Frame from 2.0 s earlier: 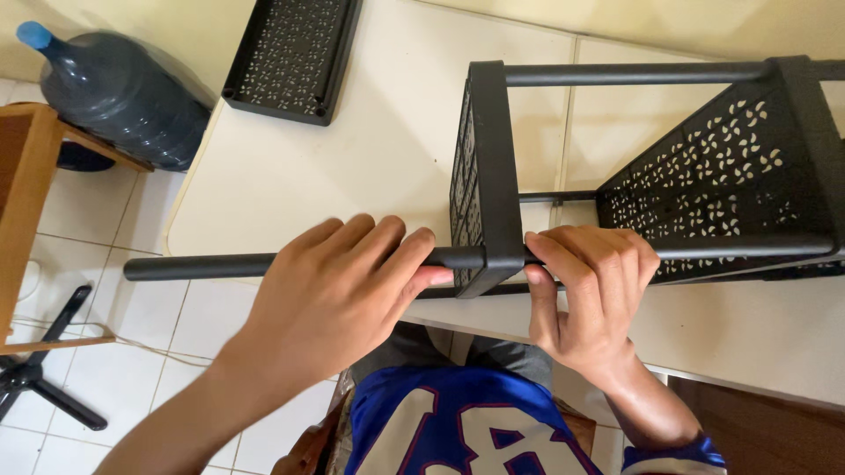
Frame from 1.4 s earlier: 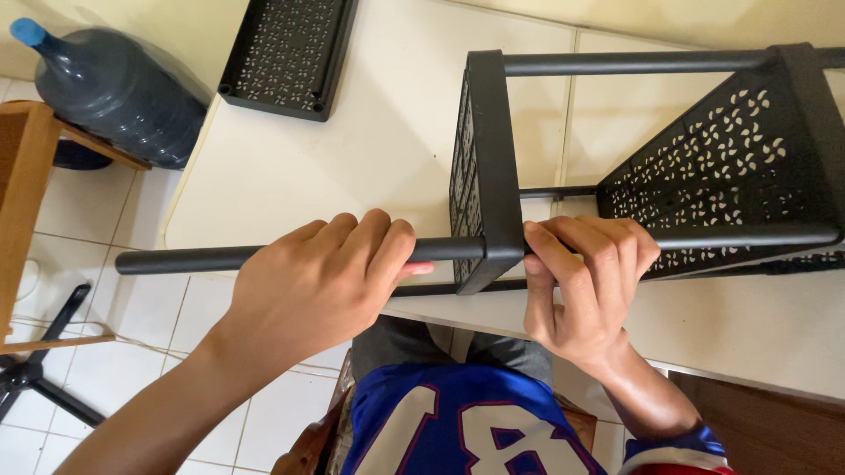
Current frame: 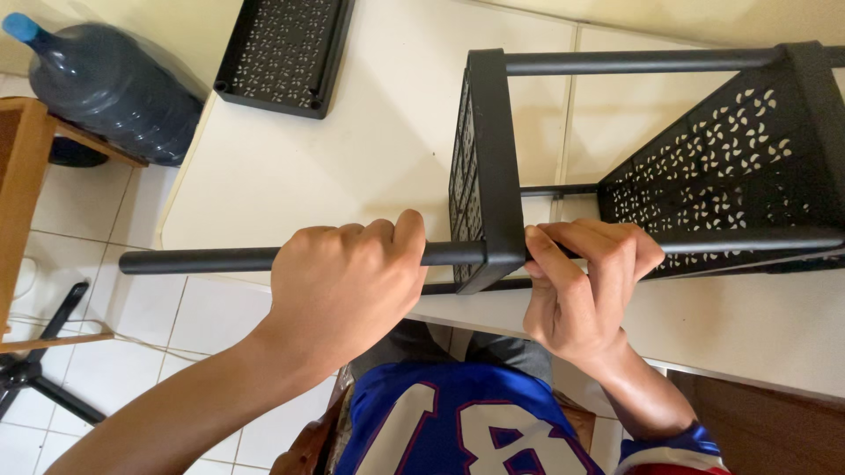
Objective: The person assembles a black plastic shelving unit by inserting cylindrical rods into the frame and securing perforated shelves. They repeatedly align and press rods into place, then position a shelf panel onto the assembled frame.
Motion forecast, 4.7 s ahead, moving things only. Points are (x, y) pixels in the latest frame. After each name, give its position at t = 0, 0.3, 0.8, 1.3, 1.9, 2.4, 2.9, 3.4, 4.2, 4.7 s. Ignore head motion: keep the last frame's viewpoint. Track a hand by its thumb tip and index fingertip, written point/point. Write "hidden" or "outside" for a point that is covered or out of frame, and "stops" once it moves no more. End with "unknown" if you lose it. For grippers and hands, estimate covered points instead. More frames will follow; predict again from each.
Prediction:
left hand: (385, 249)/(371, 280) (428, 269)/(406, 231) (437, 275)/(399, 243) (442, 269)/(411, 227) (431, 260)/(387, 244) (438, 266)/(399, 243) (433, 256)/(397, 229) (435, 260)/(390, 262) (436, 255)/(396, 232) (440, 255)/(395, 247)
right hand: (531, 245)/(533, 232) (520, 251)/(532, 234) (531, 247)/(534, 234) (524, 250)/(532, 229) (530, 244)/(533, 229) (527, 245)/(533, 231) (507, 259)/(534, 226) (508, 259)/(535, 228) (506, 255)/(534, 224) (499, 257)/(529, 227)

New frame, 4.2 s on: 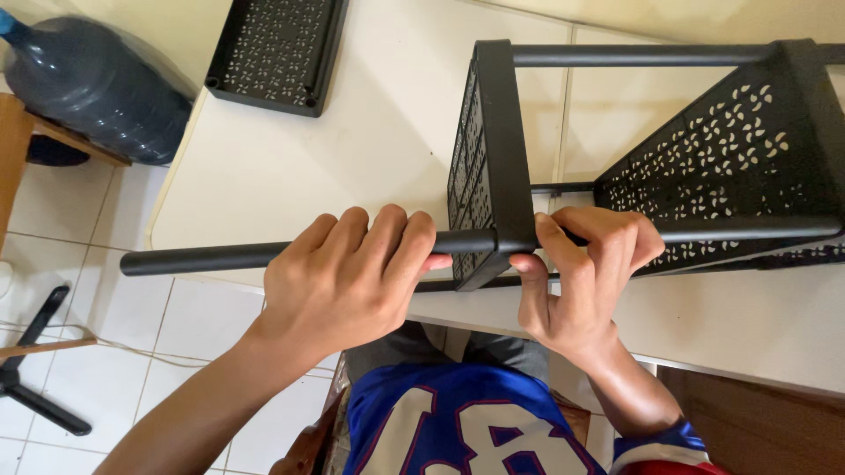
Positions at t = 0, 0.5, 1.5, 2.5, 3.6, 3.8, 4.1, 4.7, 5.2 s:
left hand: (443, 251)/(402, 229) (447, 251)/(402, 244) (450, 258)/(411, 249) (477, 260)/(416, 243) (469, 254)/(424, 247) (472, 252)/(422, 262) (478, 259)/(442, 231) (466, 254)/(453, 229) (473, 263)/(460, 226)

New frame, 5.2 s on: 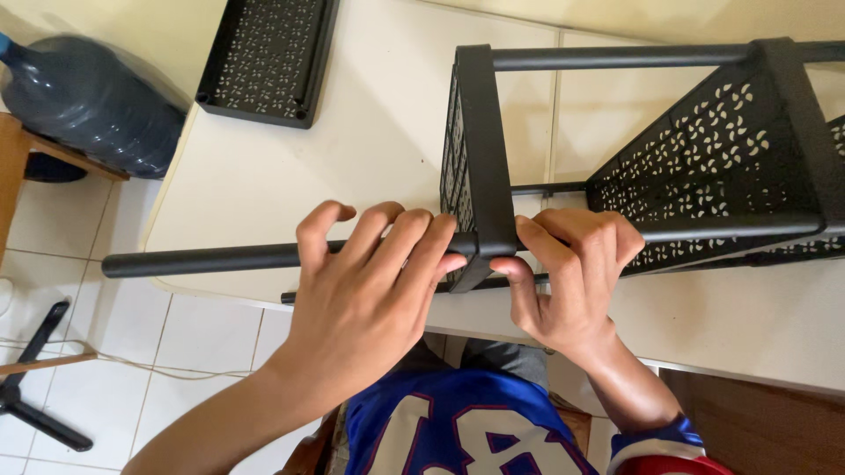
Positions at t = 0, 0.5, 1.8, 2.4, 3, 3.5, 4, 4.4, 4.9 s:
left hand: (452, 261)/(438, 223) (457, 249)/(443, 221) (447, 252)/(421, 244) (446, 244)/(429, 213) (451, 259)/(427, 234) (444, 255)/(431, 223) (444, 263)/(429, 233) (432, 257)/(414, 215) (431, 263)/(410, 232)

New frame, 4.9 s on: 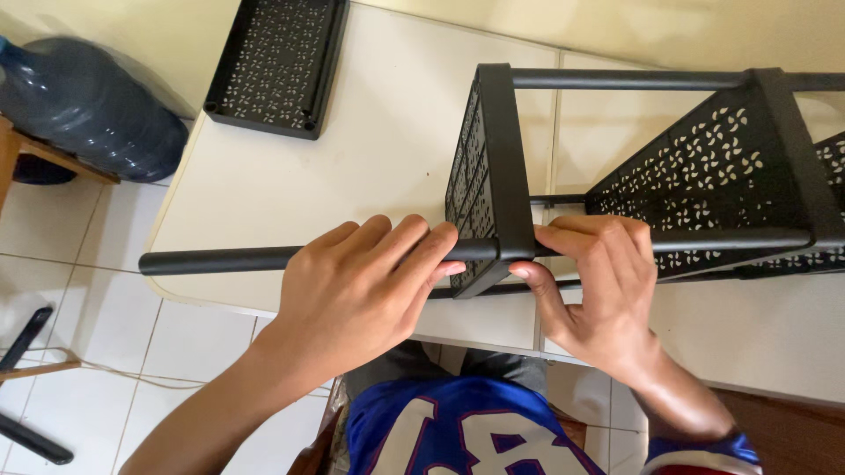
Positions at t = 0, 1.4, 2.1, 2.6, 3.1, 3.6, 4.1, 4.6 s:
black plastic shelving unit: (688, 178) (685, 169) (692, 186) (667, 176) (654, 191) (650, 194) (642, 193) (642, 193)
black cylindrical rod: (318, 256) (307, 311) (342, 311) (363, 295) (371, 287) (370, 286) (362, 296) (362, 296)
left hand: (456, 266)/(437, 236) (430, 311)/(417, 274) (438, 323)/(424, 305) (438, 308)/(430, 293) (439, 299)/(431, 285) (435, 298)/(427, 285) (417, 327)/(407, 299) (378, 340)/(351, 292)
right hand: (513, 263)/(546, 228) (485, 236)/(499, 214) (484, 282)/(492, 265) (480, 292)/(483, 281) (474, 293)/(476, 284) (470, 293)/(479, 286) (454, 341)/(473, 309) (408, 363)/(398, 294)

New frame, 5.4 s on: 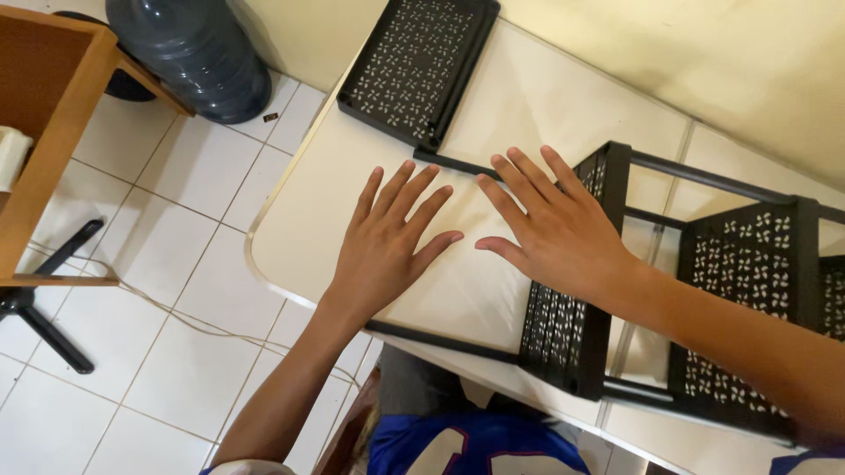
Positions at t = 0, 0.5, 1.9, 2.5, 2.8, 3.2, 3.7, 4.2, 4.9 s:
black cylindrical rod: (456, 73) (466, 96) (464, 151) (527, 289) (540, 328) (521, 347) (525, 353) (556, 341) (528, 335)
left hand: (458, 238)/(447, 188) (446, 152)/(435, 131) (412, 204)/(401, 200) (441, 364)/(431, 344) (447, 394)/(441, 374) (428, 379)/(424, 359) (432, 388)/(426, 367) (447, 414)/(441, 397) (504, 446)/(490, 430)
right hand: (480, 244)/(484, 175) (465, 187)/(468, 126) (524, 213)/(530, 165) (646, 344)/(675, 287) (690, 359)/(713, 322) (662, 407)/(671, 382) (664, 408)/(674, 385) (708, 360)/(724, 338) (589, 317)/(591, 291)

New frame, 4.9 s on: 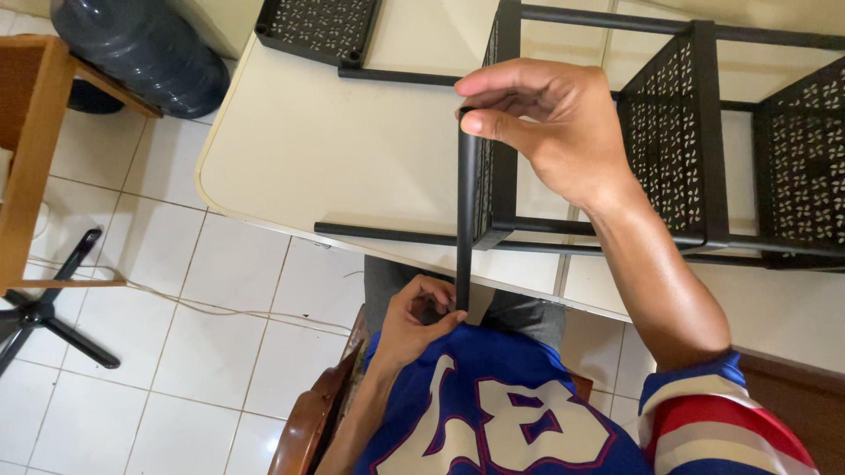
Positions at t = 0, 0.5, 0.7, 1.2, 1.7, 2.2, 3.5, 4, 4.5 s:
black plastic shelving unit: (671, 139) (671, 139) (671, 139) (671, 139) (655, 136) (654, 139) stops
black cylindrical rod: (466, 211) (461, 212) (454, 213) (444, 214) (388, 226) (380, 212) (366, 208) stops
left hand: (462, 317)/(446, 304) (458, 314)/(447, 293) (445, 288)/(430, 255) (440, 228)/(439, 201) (429, 237)/(437, 204) (426, 232)/(442, 199) (424, 222)/(440, 192) (443, 227)/(438, 208) (452, 220)/(444, 187)
right hand: (468, 121)/(464, 94) (464, 129)/(461, 100) (487, 143)/(484, 118) (493, 208)/(503, 169) (520, 208)/(516, 187) (518, 212)/(513, 189) (513, 210)/(503, 184) stops

